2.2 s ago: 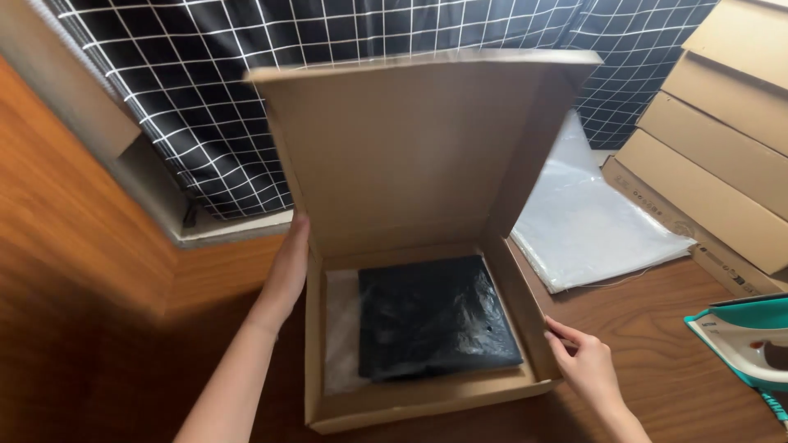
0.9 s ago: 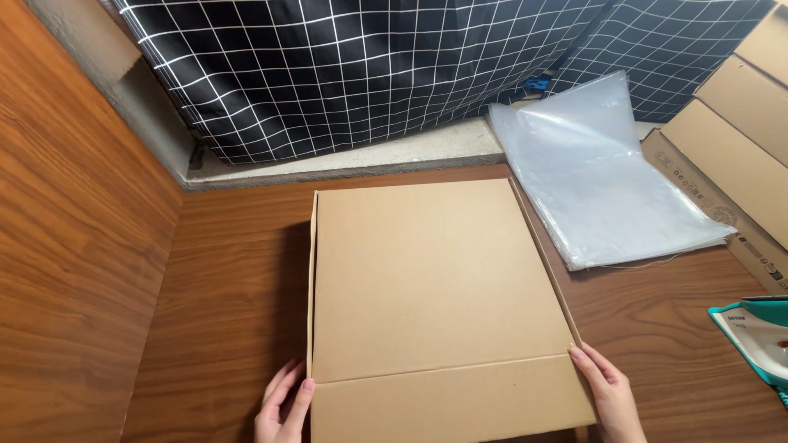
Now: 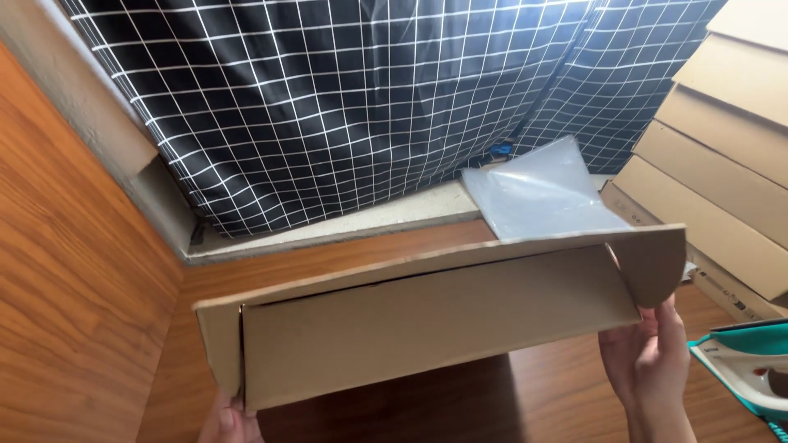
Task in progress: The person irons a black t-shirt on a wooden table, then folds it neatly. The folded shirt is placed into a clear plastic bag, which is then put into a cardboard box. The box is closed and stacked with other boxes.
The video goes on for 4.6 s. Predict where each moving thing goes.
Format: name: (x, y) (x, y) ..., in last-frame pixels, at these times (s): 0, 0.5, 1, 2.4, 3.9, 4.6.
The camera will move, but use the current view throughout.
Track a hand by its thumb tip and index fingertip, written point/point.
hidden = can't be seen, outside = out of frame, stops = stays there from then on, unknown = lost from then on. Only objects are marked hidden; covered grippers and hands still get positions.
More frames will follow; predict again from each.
flat cardboard box: (437, 322) (414, 293) (410, 281) (420, 384) (401, 382) outside
left hand: (223, 412)/(244, 369) (237, 358)/(228, 317) (218, 257)/(231, 222) (222, 403)/(207, 342) outside/(276, 440) outside
right hand: (659, 296)/(632, 264) (642, 261)/(598, 245) (638, 214)/(598, 193) (632, 340)/(585, 281) (525, 366)/(519, 372) outside

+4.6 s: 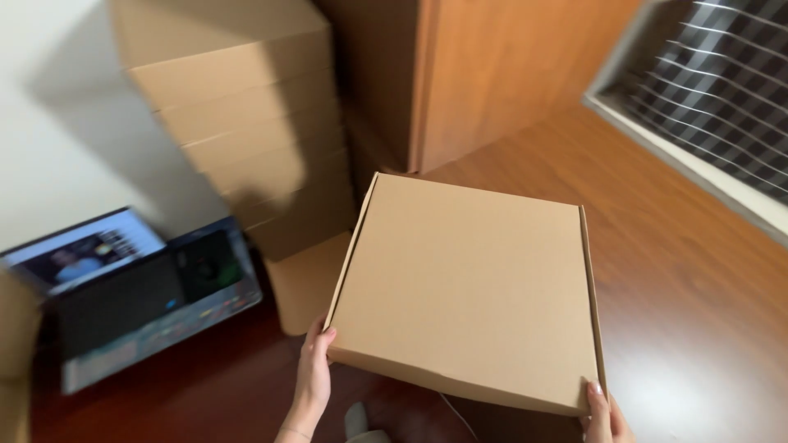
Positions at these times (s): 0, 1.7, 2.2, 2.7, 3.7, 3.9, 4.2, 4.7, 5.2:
flat cardboard box: (465, 293) (309, 264) (320, 266) (330, 268) stops
left hand: (331, 332)/(338, 312) (250, 321)/(257, 330) unknown

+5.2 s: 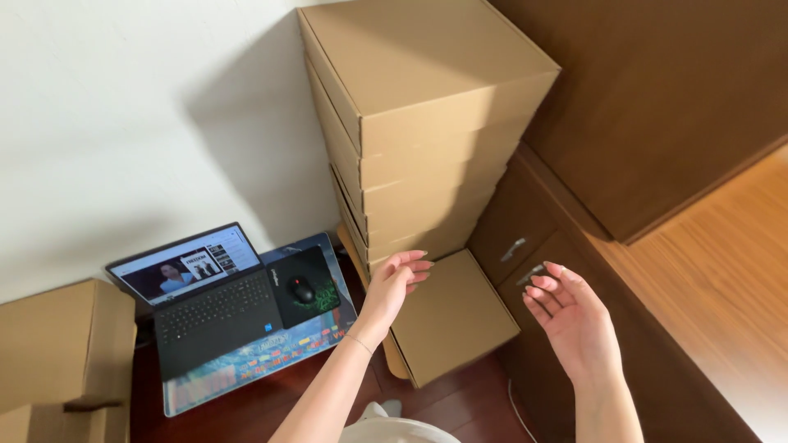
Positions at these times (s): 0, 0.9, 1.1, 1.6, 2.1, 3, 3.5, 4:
left hand: (405, 273)/(424, 256) (688, 415)/(707, 405) outside outside outside unknown
right hand: (565, 275)/(548, 268) outside outside outside outside outside outside unknown

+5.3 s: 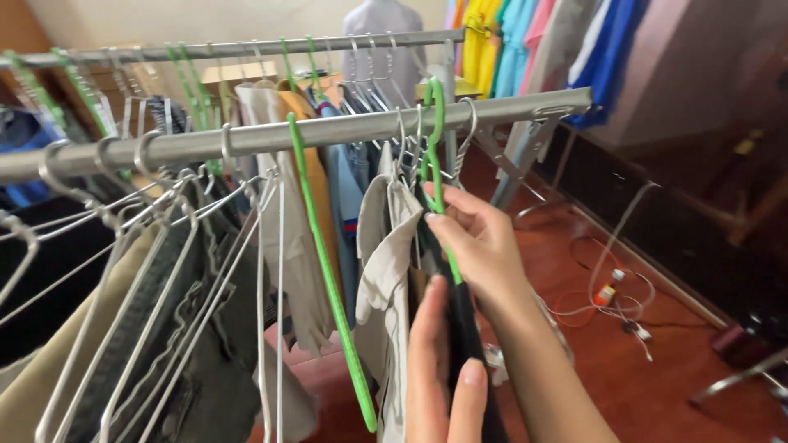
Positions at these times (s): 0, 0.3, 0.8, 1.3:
green plastic hanger: (437, 197) (476, 237) (475, 322) (559, 404)
black t-shirt: (463, 326) (484, 351) (459, 367) (469, 413)
left hand: (478, 370)/(437, 288) (510, 376)/(499, 343) outside (504, 412)/(492, 434)
right hand: (429, 218)/(422, 188) (466, 256)/(448, 214) (452, 293)/(429, 270) (488, 329)/(458, 314)

